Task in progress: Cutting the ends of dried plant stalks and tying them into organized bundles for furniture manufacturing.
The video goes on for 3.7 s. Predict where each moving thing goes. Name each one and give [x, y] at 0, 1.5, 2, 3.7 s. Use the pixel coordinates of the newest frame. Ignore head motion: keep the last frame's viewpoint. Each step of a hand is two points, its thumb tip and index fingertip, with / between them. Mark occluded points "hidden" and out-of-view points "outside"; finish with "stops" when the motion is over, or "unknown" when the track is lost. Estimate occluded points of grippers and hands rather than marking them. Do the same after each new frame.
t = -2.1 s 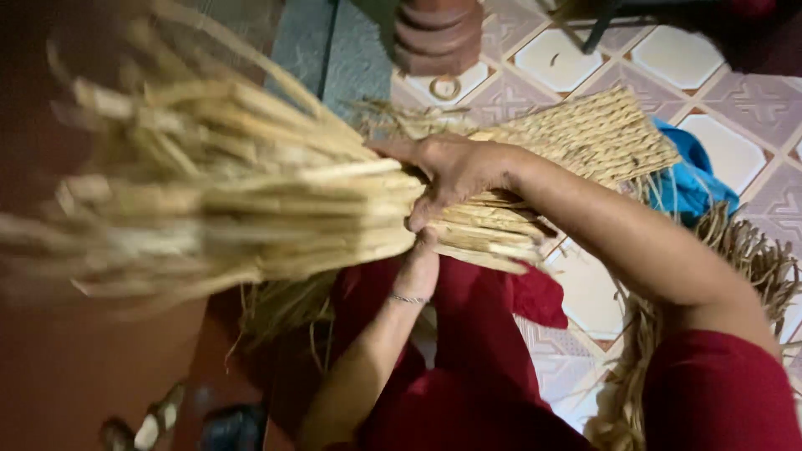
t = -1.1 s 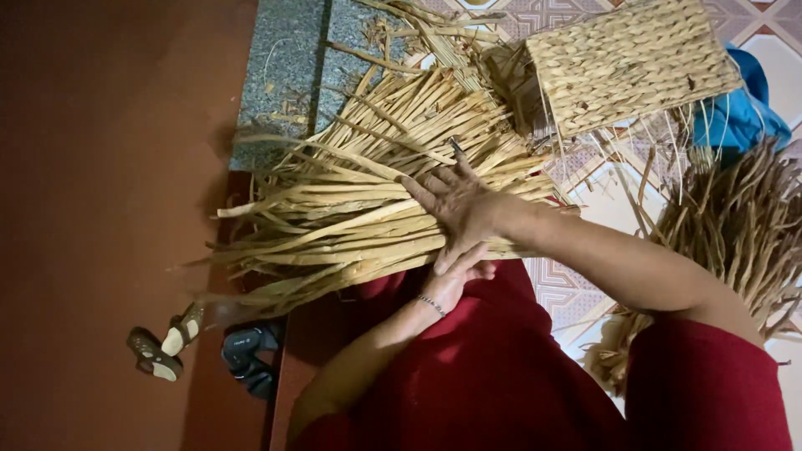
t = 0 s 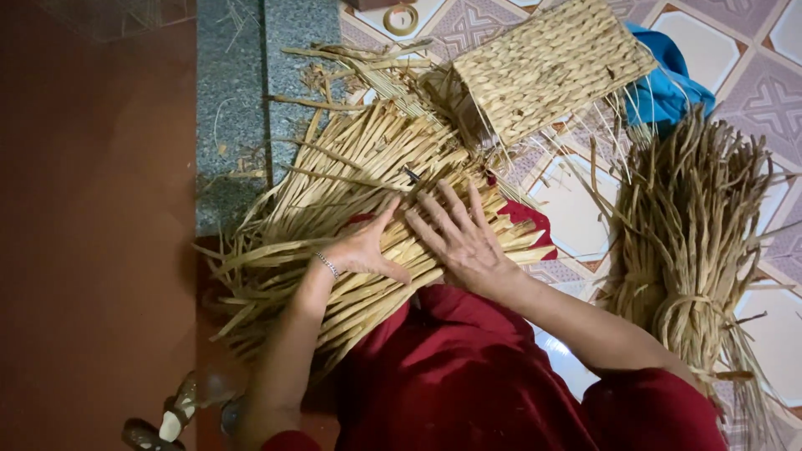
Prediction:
bundle of pale dried stalks: [363, 269] [376, 258] [362, 274] [365, 262]
left hand: [408, 281]/[395, 191] [429, 295]/[413, 188] [441, 307]/[424, 209] [428, 283]/[400, 197]
right hand: [435, 257]/[406, 212] [583, 194]/[540, 159] [502, 209]/[477, 184] [790, 96]/[756, 91]

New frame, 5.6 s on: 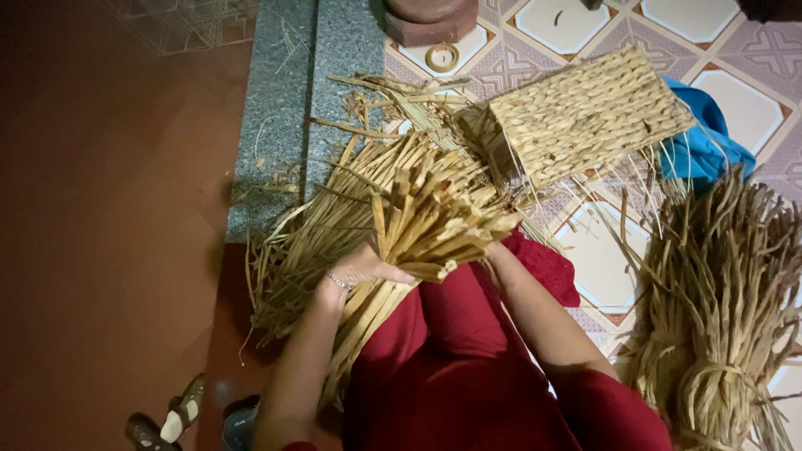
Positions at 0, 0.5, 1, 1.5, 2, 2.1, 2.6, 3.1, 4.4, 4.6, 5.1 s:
bundle of pale dried stalks: [395, 257] [381, 257] [380, 272] [365, 273] [366, 278] [366, 279] [364, 283] [364, 286] [361, 287] [359, 291] [357, 296]
single dried tying stalk: hidden [464, 249] [456, 323] [435, 301] [424, 274] [422, 268] [411, 239] [424, 245] [415, 239] [419, 244] [421, 244]
left hand: [409, 282]/[418, 238] [401, 274]/[408, 236] [415, 271]/[389, 208] [426, 274]/[422, 216] [421, 287]/[425, 230] [428, 296]/[427, 218] [441, 258]/[438, 236] [437, 247]/[436, 249] [429, 254]/[426, 234] [425, 257]/[404, 228] [418, 261]/[406, 234]
right hand: [448, 230]/[438, 225] [478, 258]/[467, 242] [463, 303]/[444, 294] [447, 273]/[443, 264] [441, 267]/[448, 256] [439, 268]/[446, 256] [431, 279]/[446, 257] [432, 292]/[442, 236] [428, 263]/[427, 237] stops

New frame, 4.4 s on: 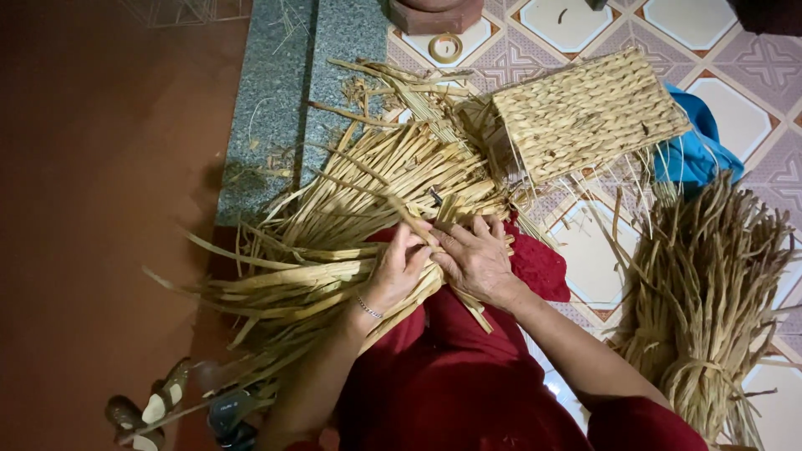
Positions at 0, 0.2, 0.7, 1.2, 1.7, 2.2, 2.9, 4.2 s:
bundle of pale dried stalks: [363, 278] [361, 282] [359, 288] [366, 295] [374, 293] [376, 295] [372, 296] [385, 301]
single dried tying stalk: [420, 233] [423, 238] [425, 239] [435, 275] [436, 264] [424, 234] [439, 267] [450, 258]
left hand: [432, 249]/[431, 228] [428, 252]/[408, 221] [421, 255]/[411, 227] [426, 258]/[430, 255] [427, 251]/[425, 247] [423, 246]/[422, 244] [426, 258]/[439, 252] [434, 285]/[434, 282]
right hand: [432, 258]/[432, 231] [432, 259]/[432, 232] [434, 260]/[432, 237] [436, 259]/[439, 225] [428, 269]/[451, 219] [431, 261]/[433, 259] [459, 219]/[458, 205] [466, 259]/[468, 245]

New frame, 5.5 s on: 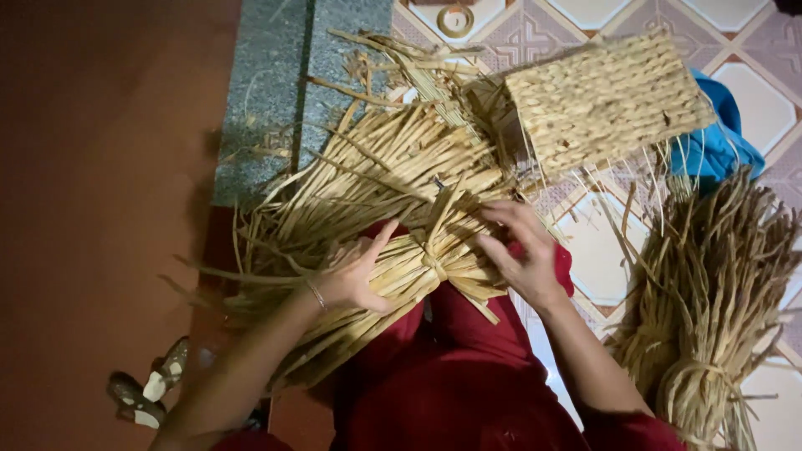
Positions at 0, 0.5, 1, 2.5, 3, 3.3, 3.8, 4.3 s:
bundle of pale dried stalks: [376, 286] [391, 245] [384, 252] [224, 275] [283, 256] [353, 231] [352, 206] [386, 210]
single dried tying stalk: [434, 261] [427, 200] [396, 208] [206, 241] [278, 208] [379, 167] [397, 126] [470, 171]
single dried tying stalk: hidden hidden hidden [388, 167] [413, 201] [407, 209] [397, 225] [421, 264]
left hand: [389, 321]/[390, 223] [401, 265]/[337, 179] [396, 319]/[335, 222] [261, 290]/[226, 267] [309, 277]/[288, 247] [364, 259]/[359, 218] [368, 231]/[344, 173] [396, 235]/[383, 169]
right hand: [479, 241]/[485, 219] [421, 278]/[419, 214] [392, 255]/[389, 213] [407, 210]/[395, 193] [393, 175]/[388, 170] [385, 212]/[381, 197] [418, 233]/[408, 223] [405, 256]/[399, 239]

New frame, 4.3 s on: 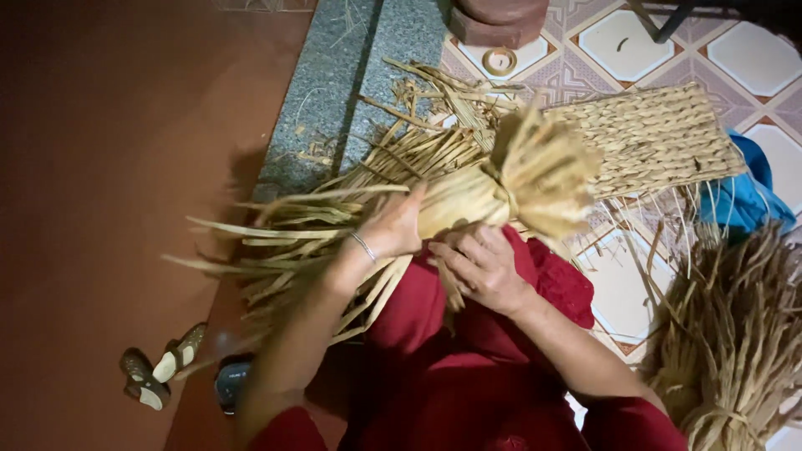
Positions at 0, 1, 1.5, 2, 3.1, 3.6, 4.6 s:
bundle of pale dried stalks: [420, 219] [419, 256] [418, 259] [416, 268] [420, 268] [422, 267] [438, 275]
single dried tying stalk: [504, 190] [508, 244] [511, 248] [514, 253] [512, 257] [512, 258] [515, 268]
single dried tying stalk: [447, 273] [437, 252] [425, 252] [429, 245] [425, 256] [430, 260] hidden
left hand: [424, 246]/[418, 183] [432, 249]/[433, 253] [429, 241]/[430, 243] [426, 253]/[425, 223] [404, 255]/[412, 248] [429, 256]/[427, 254] [444, 267]/[442, 247]
right hand: [436, 261]/[434, 244] [434, 266]/[445, 230] [431, 264]/[443, 243] [433, 263]/[431, 240] [430, 267]/[433, 257] [431, 271]/[433, 260] [439, 275]/[460, 229]

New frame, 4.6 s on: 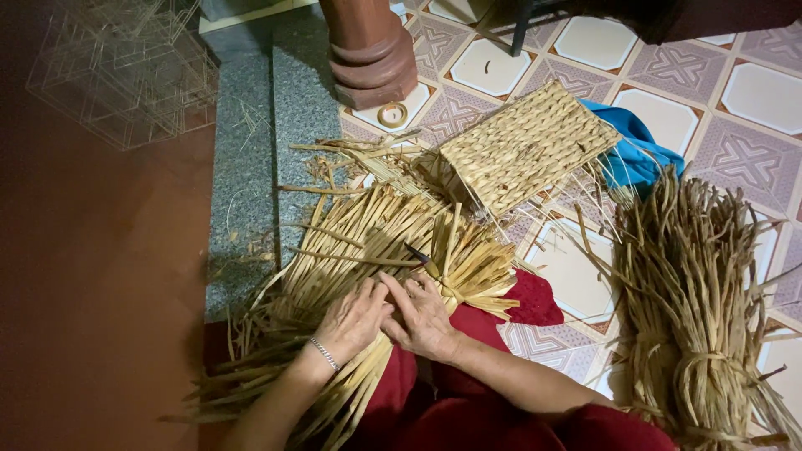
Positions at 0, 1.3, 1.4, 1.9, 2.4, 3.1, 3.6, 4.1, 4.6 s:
bundle of pale dried stalks: [382, 319] [366, 319] [365, 319] [363, 321] [368, 318] [365, 315] [361, 317] [367, 301] [649, 140]
single dried tying stalk: [449, 288] [437, 277] [439, 276] [436, 277] [437, 278] hidden hidden [442, 273] [580, 337]
single dried tying stalk: hidden [380, 318] [379, 318] [383, 318] [389, 315] [378, 314] [369, 317] [369, 305] [535, 331]
left hand: [387, 309]/[380, 290] [363, 336]/[369, 331] [362, 338]/[367, 329] [368, 329]/[377, 319] [382, 317]/[381, 311] [377, 319]/[372, 312] [369, 376]/[350, 296] [322, 334]/[346, 299] [323, 284]/[315, 270]
right hand: [382, 320]/[384, 271] [396, 293]/[373, 276] [396, 294]/[374, 276] [393, 294]/[372, 279] [396, 292]/[374, 273] [399, 282]/[385, 268] [460, 324]/[415, 247] [475, 286]/[457, 249] [703, 232]/[775, 203]

